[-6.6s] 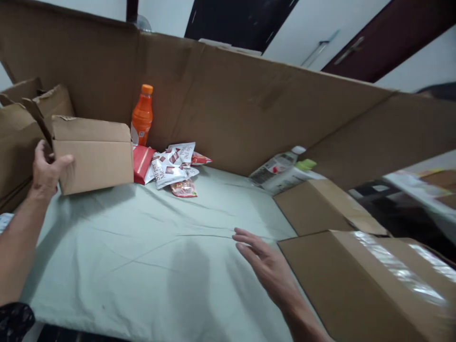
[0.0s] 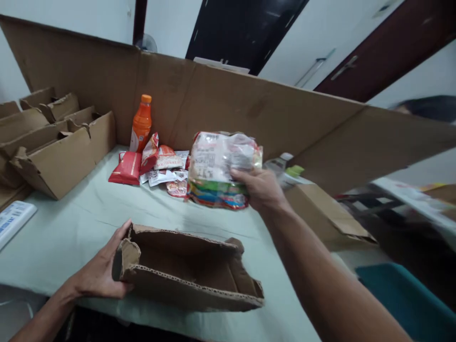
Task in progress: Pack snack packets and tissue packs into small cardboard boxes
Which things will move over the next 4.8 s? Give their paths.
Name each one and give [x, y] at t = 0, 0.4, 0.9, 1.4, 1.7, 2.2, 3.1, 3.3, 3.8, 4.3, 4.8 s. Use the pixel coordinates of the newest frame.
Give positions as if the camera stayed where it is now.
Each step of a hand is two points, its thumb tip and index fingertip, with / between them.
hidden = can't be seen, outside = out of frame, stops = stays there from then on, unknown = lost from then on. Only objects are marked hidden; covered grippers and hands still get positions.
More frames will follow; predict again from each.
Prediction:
narrow taped cardboard box: [187, 268] [126, 225] [73, 200] [96, 175] [100, 164] [110, 155] [109, 140] stops
small cardboard box with taped flap: [328, 217] [328, 217] [328, 217] [328, 217] [328, 217] [328, 217] [328, 217] [328, 217] [328, 206] [309, 225] [229, 319]
red snack packet: [127, 168] [127, 168] [127, 168] [144, 172] [149, 173] [147, 174] [148, 174] [145, 169] [144, 177] stops
multicoloured snack packet bundle: [223, 170] [181, 155] [189, 156] stops
left hand: [126, 278]/[127, 219] [87, 251]/[71, 203] [48, 230]/[7, 193] [88, 194]/[51, 172] [93, 178]/[52, 156] [106, 175]/[74, 157] [112, 166]/[89, 151] [122, 185]/[115, 173] [131, 206]/[126, 193] [132, 203]/[128, 187] [164, 299]/[163, 224]
right hand: [228, 161]/[233, 168] [178, 163]/[175, 163] unknown

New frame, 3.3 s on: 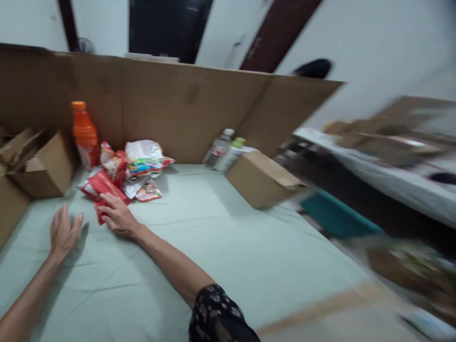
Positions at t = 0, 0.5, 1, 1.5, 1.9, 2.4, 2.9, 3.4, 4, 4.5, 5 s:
small cardboard box with taped flap: [262, 180] [268, 183] [253, 204] outside [200, 320] [188, 318] [153, 294] [157, 300] [151, 288] [156, 275] [138, 255]
purple and white tissue pack: hidden hidden hidden outside [220, 323] [218, 312] [188, 192] [187, 183] stops
purple and white tissue pack: hidden hidden hidden [172, 315] [172, 315] [172, 315] [172, 315] [172, 315] [199, 185] [180, 202] [180, 202]
left hand: [83, 215]/[73, 204] [100, 235]/[92, 221] [98, 233]/[90, 216] outside/[128, 254] outside/[136, 255] outside/[135, 263] outside/[100, 255] outside/[101, 254] [109, 329]/[98, 255] [108, 320]/[99, 259] [92, 302]/[85, 259]
right hand: [103, 219]/[98, 212] [268, 164]/[269, 170] [255, 195]/[253, 200] outside [228, 331]/[199, 292] [239, 340]/[214, 320] [190, 192]/[192, 186] [174, 222]/[168, 220] [208, 206]/[210, 173] [205, 269]/[200, 246] [171, 282]/[168, 262]

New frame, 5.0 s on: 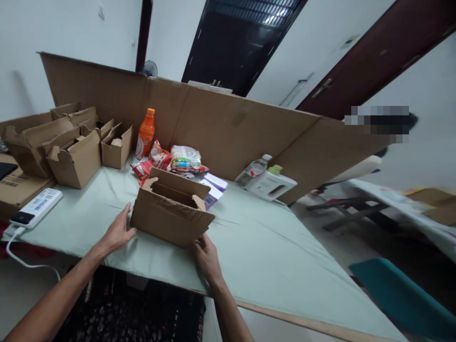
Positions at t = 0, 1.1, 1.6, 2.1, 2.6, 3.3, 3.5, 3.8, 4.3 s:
multicoloured snack packet bundle: [186, 160] [186, 160] [186, 160] [186, 160] [186, 160] [186, 160] [186, 160] [185, 158] [226, 128]
left hand: [132, 229]/[133, 202] [129, 241]/[128, 231] [122, 229]/[124, 220] [135, 211]/[143, 209] [149, 202]/[151, 193] [142, 217]/[138, 198] [141, 218]/[140, 199] [140, 220]/[142, 199] [143, 219]/[141, 185]
right hand: [190, 236]/[188, 227] [192, 250]/[189, 246] [201, 246]/[197, 238] [193, 232]/[182, 230] [188, 222]/[189, 224] [210, 189]/[203, 188] [203, 161]/[206, 159] [187, 152]/[190, 154] [225, 153]/[231, 152]

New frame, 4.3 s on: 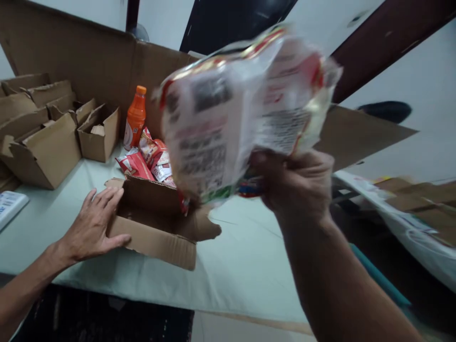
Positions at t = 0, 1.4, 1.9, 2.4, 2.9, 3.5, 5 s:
small cardboard box with taped flap: [158, 220] [150, 214] [158, 210] [159, 206] [159, 210] [155, 213] [307, 214]
multicoloured snack packet bundle: [242, 119] [156, 211] [156, 211] [156, 211] [156, 211] hidden hidden
left hand: [128, 235]/[125, 192] [112, 233]/[102, 186] [115, 224]/[125, 188] [117, 222]/[136, 191] [130, 205]/[128, 179] [133, 202]/[138, 195] [172, 225]/[174, 214]
right hand: [239, 156]/[247, 156] [173, 200]/[158, 186] [200, 204]/[184, 201] [200, 196]/[185, 193] [188, 218]/[178, 201] [173, 226]/[165, 205] [313, 219]/[323, 208]

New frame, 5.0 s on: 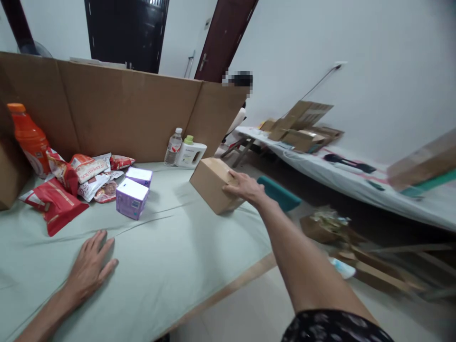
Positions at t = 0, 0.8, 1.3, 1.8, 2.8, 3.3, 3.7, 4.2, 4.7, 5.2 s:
narrow taped cardboard box: [11, 173] [11, 173] [11, 173] [11, 173] outside [60, 280] [60, 283] [90, 287] [92, 277] [95, 290]
small cardboard box with taped flap: [217, 184] [199, 186] stops
left hand: [112, 256]/[114, 240] [121, 271]/[119, 250] unknown
right hand: [223, 186]/[226, 173] [198, 200]/[194, 195] [135, 289]/[118, 287] [125, 291]/[121, 291] unknown

